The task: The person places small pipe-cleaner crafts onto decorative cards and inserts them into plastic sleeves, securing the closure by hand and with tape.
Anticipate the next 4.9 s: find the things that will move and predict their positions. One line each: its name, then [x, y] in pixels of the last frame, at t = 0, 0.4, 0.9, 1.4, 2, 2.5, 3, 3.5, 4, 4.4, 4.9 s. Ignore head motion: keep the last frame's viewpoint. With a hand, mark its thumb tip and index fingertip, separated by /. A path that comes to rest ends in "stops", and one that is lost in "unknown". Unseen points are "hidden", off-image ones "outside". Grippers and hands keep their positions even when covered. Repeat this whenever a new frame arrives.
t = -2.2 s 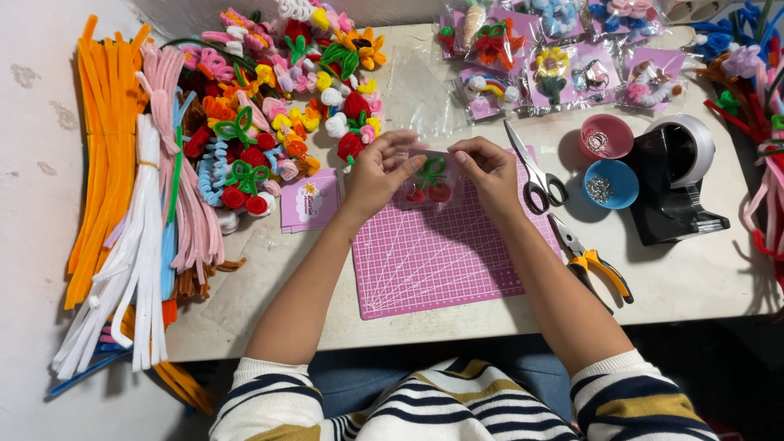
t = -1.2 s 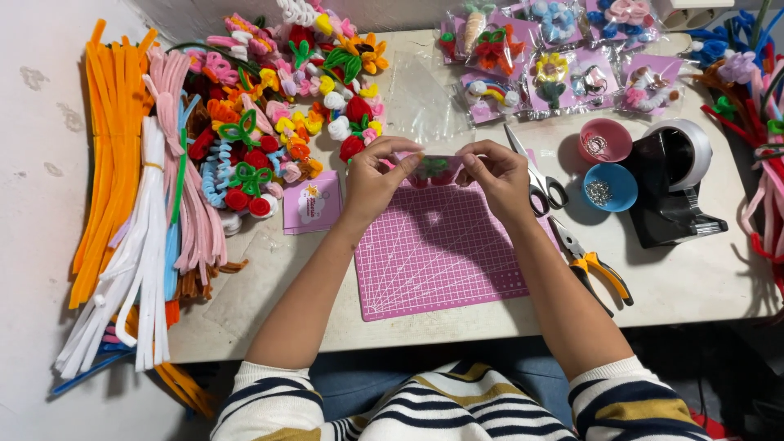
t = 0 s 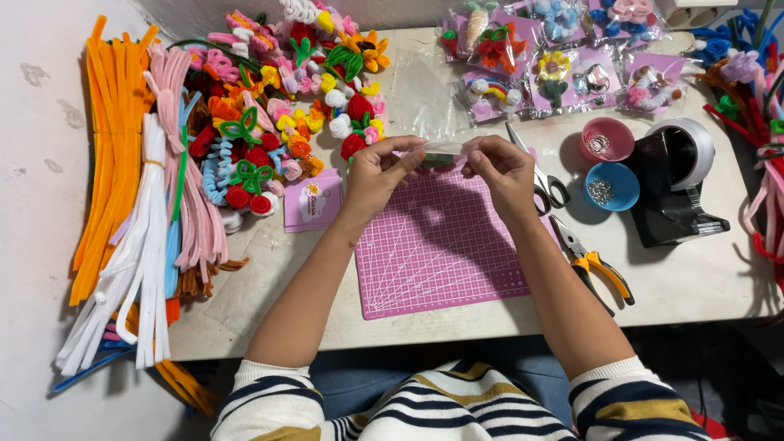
cherry pipe-cleaner craft on card in clear sleeve: [437, 160] [440, 160] [442, 154] [442, 153] [441, 152] [440, 156] [446, 167] [445, 175] [444, 176] [452, 173] [459, 171]
left hand: [425, 154]/[423, 139] [421, 152]/[418, 143] [418, 150]/[411, 151] [416, 149]/[410, 155] [410, 146]/[406, 153] [409, 159]/[399, 127] [426, 155]/[423, 143] [418, 148]/[420, 146] [412, 143]/[417, 149] [426, 157]/[417, 147] [430, 163]/[423, 144]
right hand: [469, 150]/[466, 148] [472, 147]/[467, 148] [474, 145]/[469, 149] [473, 144]/[471, 151] [470, 146]/[474, 156] [468, 155]/[467, 150] [471, 149]/[469, 143] [476, 144]/[468, 146] [472, 145]/[464, 147] [479, 142]/[474, 145] [491, 137]/[485, 136]

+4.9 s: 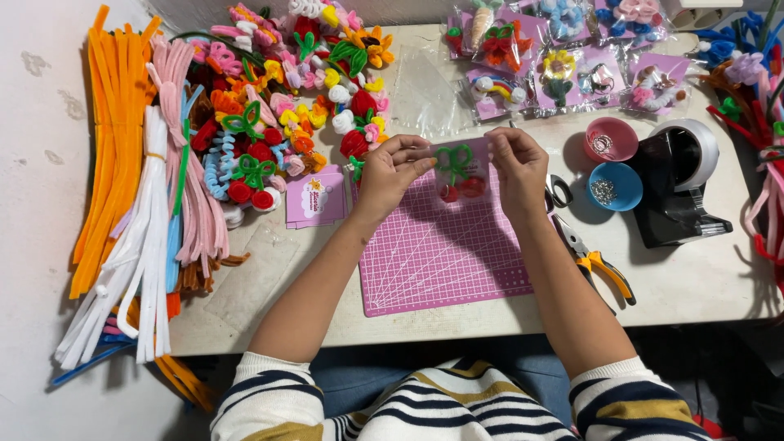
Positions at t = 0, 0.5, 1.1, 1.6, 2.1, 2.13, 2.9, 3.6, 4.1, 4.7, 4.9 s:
cherry pipe-cleaner craft on card in clear sleeve: [462, 169] [445, 164] [449, 172] [457, 169] [465, 158] [466, 158] [455, 167] [448, 144] [446, 141] [456, 154] [462, 160]
left hand: [434, 161]/[427, 141] [417, 147]/[414, 135] [421, 153]/[421, 137] [434, 155]/[429, 136] [444, 171]/[439, 146] [442, 169]/[438, 147] [426, 150]/[429, 141] [406, 168]/[444, 153] [421, 158]/[434, 164] [436, 165]/[449, 157] [443, 172]/[455, 164]
right hand: [495, 136]/[489, 135] [490, 134]/[489, 133] [465, 156]/[464, 131] [477, 144]/[479, 145] [489, 135]/[492, 137] [489, 135]/[492, 137] [480, 140]/[482, 142] [444, 179]/[439, 149] [452, 174]/[438, 150] [477, 154]/[492, 120] [475, 151]/[509, 108]

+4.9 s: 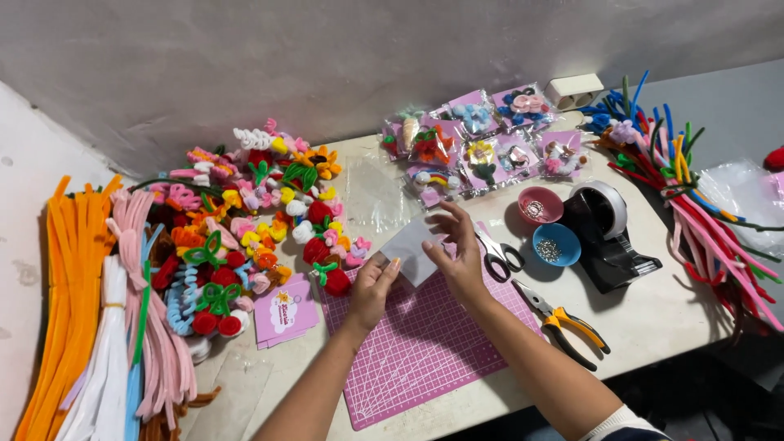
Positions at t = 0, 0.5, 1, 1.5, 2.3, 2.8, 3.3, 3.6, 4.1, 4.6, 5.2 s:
cherry pipe-cleaner craft on card in clear sleeve: [413, 250] [408, 255] [408, 259] [411, 264] [412, 263] [413, 264] [412, 266] stops
right hand: [422, 242]/[442, 200] [414, 252]/[428, 213] [530, 224]/[525, 219] [669, 240]/[641, 252] [647, 247]/[641, 249] [652, 264]/[666, 225] [655, 276]/[667, 237] [652, 281]/[665, 240] [642, 281]/[643, 272] [651, 297]/[637, 274] [642, 280]/[660, 252]

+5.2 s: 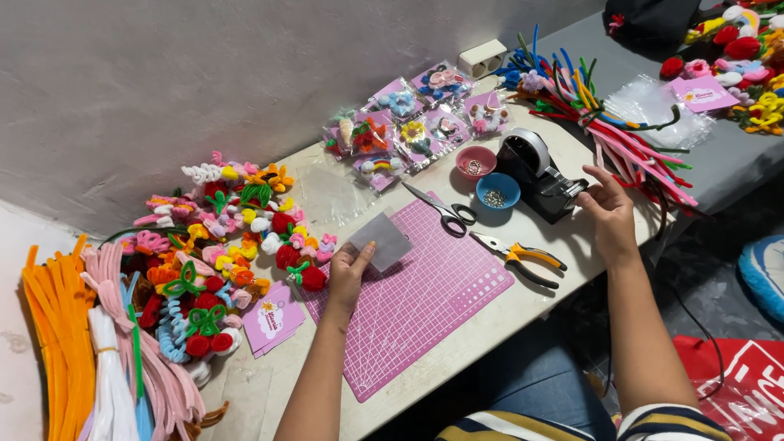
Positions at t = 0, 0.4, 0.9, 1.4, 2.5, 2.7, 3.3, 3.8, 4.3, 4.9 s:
cherry pipe-cleaner craft on card in clear sleeve: [381, 243] [381, 241] [379, 238] [359, 235] [362, 223] [363, 222] [355, 225] [339, 222] [401, 157] [398, 90]
left hand: [374, 243]/[376, 239] [374, 244]/[377, 240] [374, 240]/[378, 240] [369, 237]/[370, 237] [370, 239]/[368, 223] [371, 240]/[368, 224] [364, 236]/[367, 234] [350, 232]/[353, 219] [404, 253]/[382, 222] [412, 263]/[393, 235]
right hand: [580, 194]/[586, 165] [578, 198]/[593, 166] [588, 190]/[614, 168] [386, 217]/[372, 198] [384, 232]/[374, 190] [382, 232]/[377, 187] [380, 231]/[380, 191] [363, 256]/[346, 224] [437, 162]/[440, 136] [411, 97]/[423, 82]

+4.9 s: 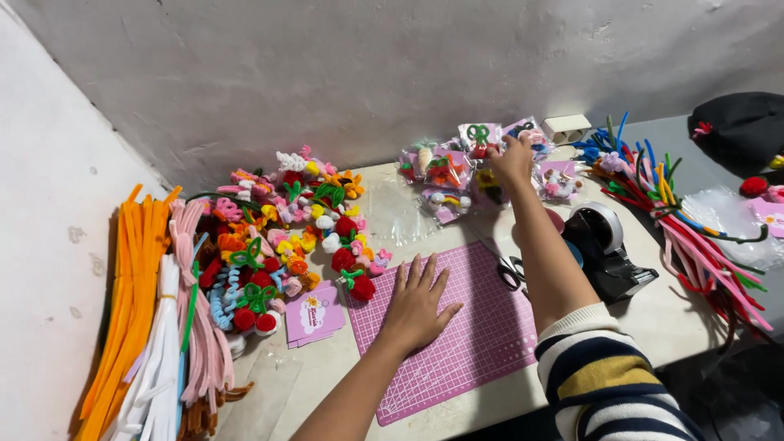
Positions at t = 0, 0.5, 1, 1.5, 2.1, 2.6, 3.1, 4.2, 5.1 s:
clear plastic sleeve: hidden hidden [400, 221] [397, 247] [423, 286] [441, 305] [459, 301] [436, 317] [438, 319]
left hand: [461, 306]/[446, 273] [458, 304]/[442, 280] [411, 266]/[417, 259] [369, 256]/[386, 240] [424, 276]/[427, 257] [416, 275]/[406, 267] [413, 274]/[416, 284] [318, 339]/[328, 293] [321, 315]/[315, 297]
right hand: [488, 149]/[503, 138] [447, 188]/[444, 168] [413, 232]/[407, 229] [417, 252]/[409, 264] [422, 240]/[422, 215] [419, 271]/[416, 265] [434, 262]/[434, 259] [431, 274]/[432, 275] [433, 276]/[432, 278]

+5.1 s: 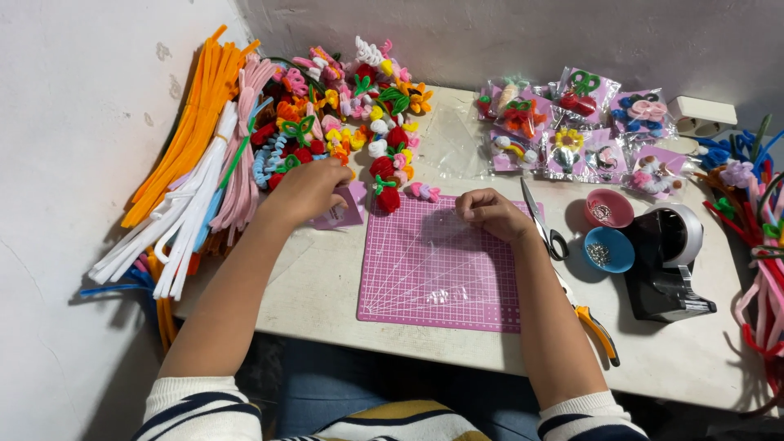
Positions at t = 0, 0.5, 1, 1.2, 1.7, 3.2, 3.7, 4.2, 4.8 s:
clear plastic sleeve: [451, 260] [437, 255] [440, 261] [448, 261] [460, 255] [434, 223] [436, 215] [436, 203] [437, 195]
purple logo card: [342, 206] [430, 163] [429, 190] [428, 190] [429, 195] [433, 206] [438, 203] [440, 192] [439, 189]
left hand: [343, 209]/[344, 191] [418, 163]/[414, 165] [419, 188]/[414, 180] [417, 189]/[414, 178] [417, 193]/[417, 183] [427, 187]/[421, 172] [430, 210]/[431, 177] [430, 207]/[423, 173] [419, 196]/[413, 168]
right hand: [464, 217]/[462, 219] [461, 226]/[459, 225] [460, 222]/[457, 220] [458, 216]/[457, 212] [456, 206]/[458, 197] [440, 193]/[446, 175] [450, 182]/[456, 178] [459, 176]/[467, 173] [454, 175]/[463, 179]

